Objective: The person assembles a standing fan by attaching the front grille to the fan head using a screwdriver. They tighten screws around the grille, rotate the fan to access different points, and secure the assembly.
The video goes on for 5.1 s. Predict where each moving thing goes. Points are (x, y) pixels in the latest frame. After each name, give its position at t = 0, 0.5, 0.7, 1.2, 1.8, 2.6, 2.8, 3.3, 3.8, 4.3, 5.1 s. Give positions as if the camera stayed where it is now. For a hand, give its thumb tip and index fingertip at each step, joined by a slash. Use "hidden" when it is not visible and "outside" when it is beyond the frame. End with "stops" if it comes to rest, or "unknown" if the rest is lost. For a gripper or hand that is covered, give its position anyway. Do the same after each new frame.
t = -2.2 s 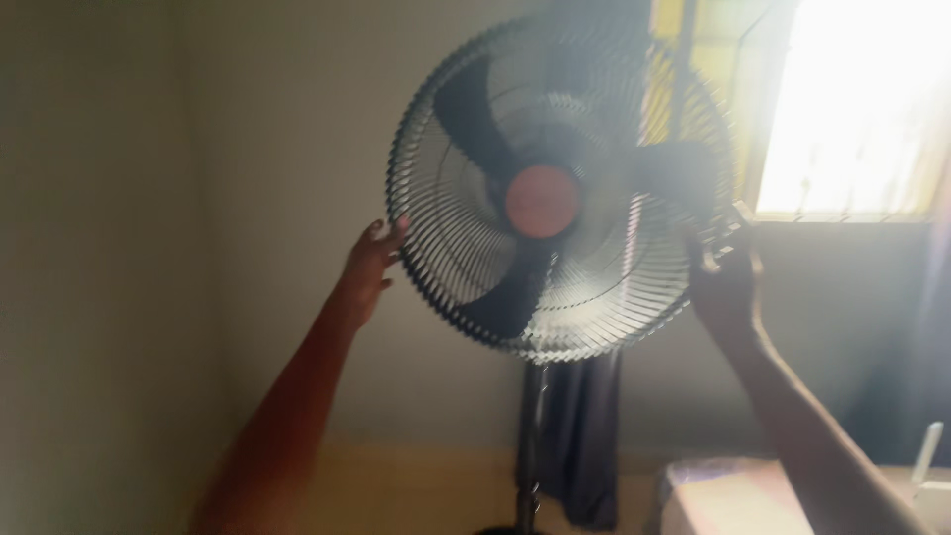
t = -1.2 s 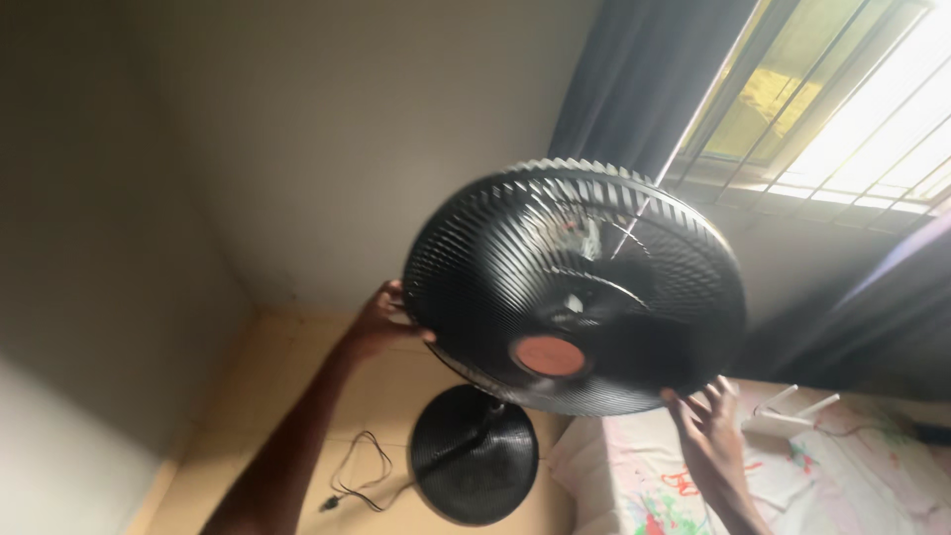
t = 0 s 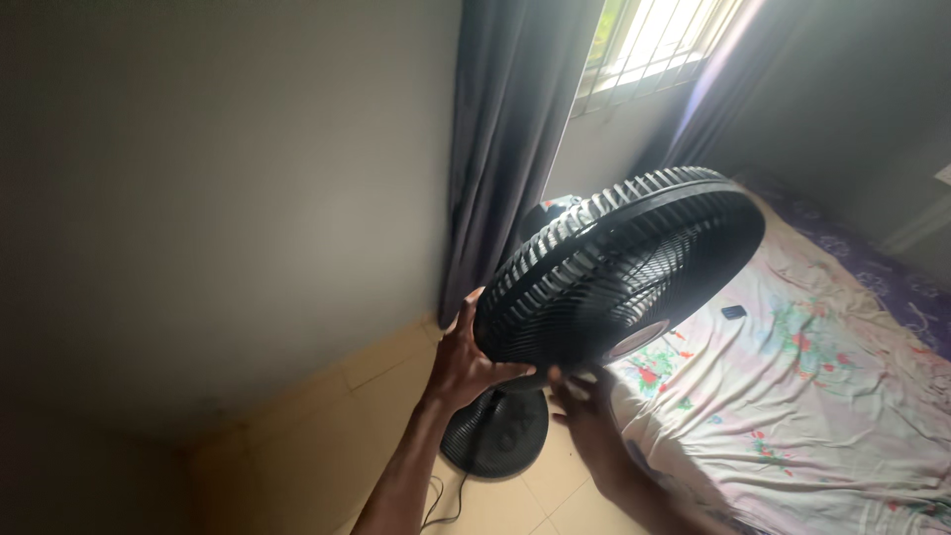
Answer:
black standing fan: (617, 305) (617, 312) (616, 307) (624, 309) (648, 293) (686, 285) (676, 285) (678, 287) (686, 285) (674, 313) (608, 308)
left hand: (537, 372)/(485, 286) (594, 339)/(532, 223) (618, 322)/(562, 208) (619, 303)/(574, 213) (653, 297)/(585, 187) (635, 308)/(571, 191) (597, 330)/(535, 207) (593, 321)/(544, 218) (586, 332)/(517, 216) (521, 429)/(424, 337) (529, 405)/(469, 334)
right hand: (559, 377)/(574, 360) (609, 295)/(648, 196) (636, 264)/(643, 176) (637, 274)/(632, 196) (698, 263)/(696, 168) (708, 270)/(701, 172) (708, 266)/(702, 171) (703, 261)/(698, 167) (713, 261)/(735, 151) (713, 335)/(780, 252) (536, 421)/(561, 390)

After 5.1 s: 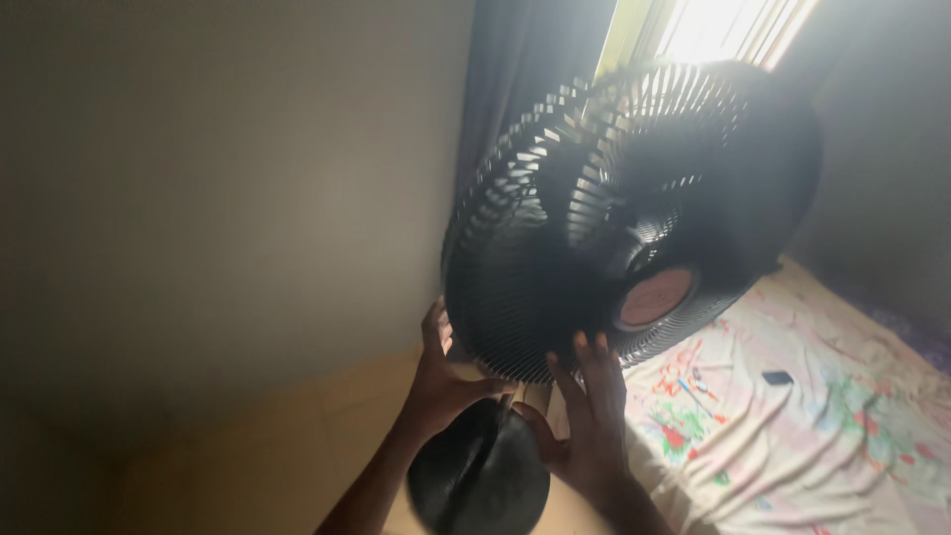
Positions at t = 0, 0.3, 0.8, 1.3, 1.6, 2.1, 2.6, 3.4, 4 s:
black standing fan: (624, 256) (616, 264) (604, 295) (600, 277) (586, 267) (550, 270) (492, 475) stops
left hand: (513, 389)/(443, 296) (527, 381)/(492, 313) (527, 392)/(488, 328) (537, 394)/(510, 334) (532, 390)/(506, 337) (535, 398)/(494, 333) (520, 411)/(496, 399) (555, 497)/(552, 465) (638, 477)/(605, 410)
right hand: (520, 410)/(555, 357) (518, 415)/(543, 377) (518, 419)/(545, 393) (529, 419)/(561, 396) (555, 432)/(580, 415) (570, 454)/(599, 434) (653, 467)/(661, 465) (587, 508)/(592, 511) (711, 486)/(725, 491)

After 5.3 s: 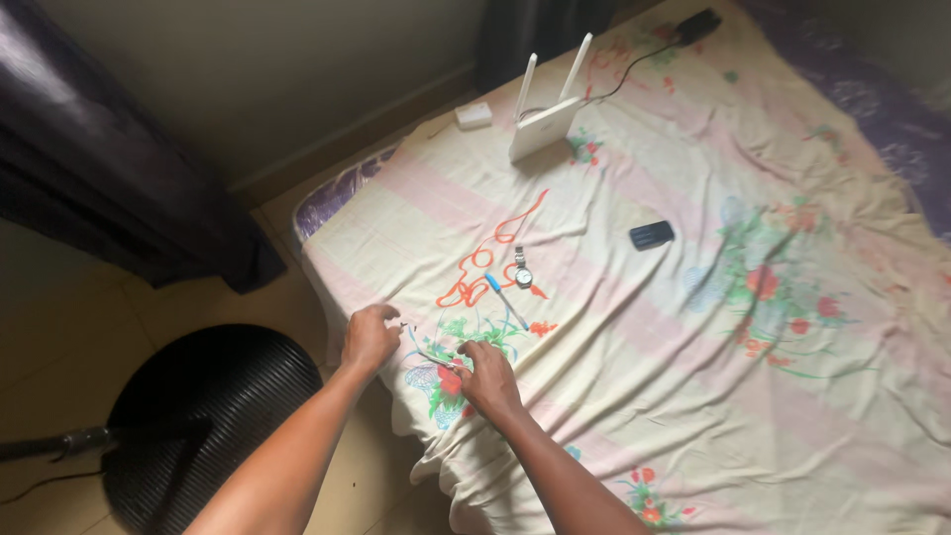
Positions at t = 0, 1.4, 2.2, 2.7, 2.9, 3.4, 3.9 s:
clear-handled screwdriver: (437, 360) (521, 318) hidden hidden hidden hidden hidden
left hand: (396, 328)/(395, 314) (388, 297)/(401, 290) unknown
right hand: (458, 371)/(462, 352) (518, 330)/(521, 322) unknown

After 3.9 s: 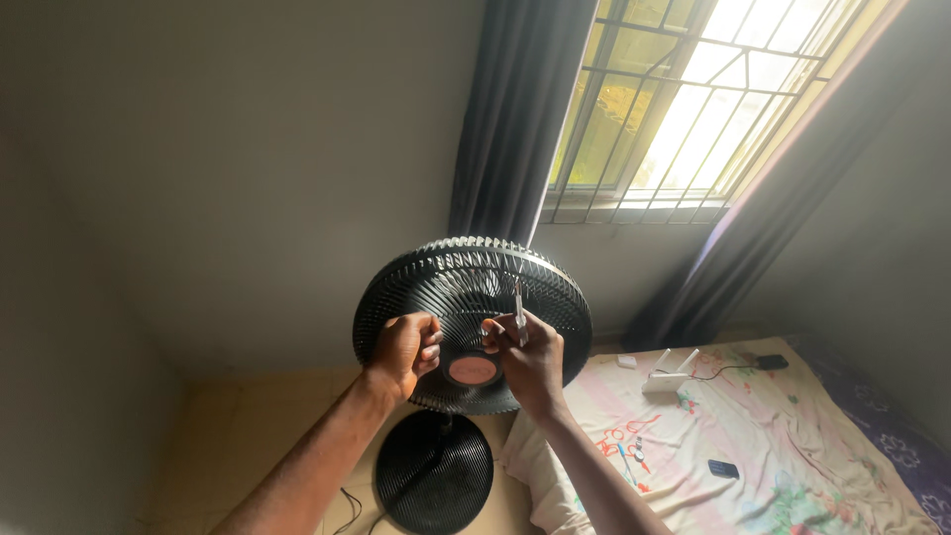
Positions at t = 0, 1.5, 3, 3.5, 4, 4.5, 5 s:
black standing fan: (471, 339) (471, 339) (445, 349) stops
clear-handled screwdriver: (520, 312) (449, 288) (447, 254) (450, 249) (460, 239) (459, 243) (443, 252)
left hand: (429, 329)/(422, 334) (414, 292)/(426, 283) (442, 314)/(443, 260) (443, 312)/(435, 264) (439, 311)/(432, 264) (439, 311)/(436, 261) (436, 310)/(440, 259)
right hand: (488, 323)/(486, 323) (428, 293)/(427, 293) (456, 262)/(462, 269) (456, 260)/(461, 266) (455, 260)/(453, 264) stops

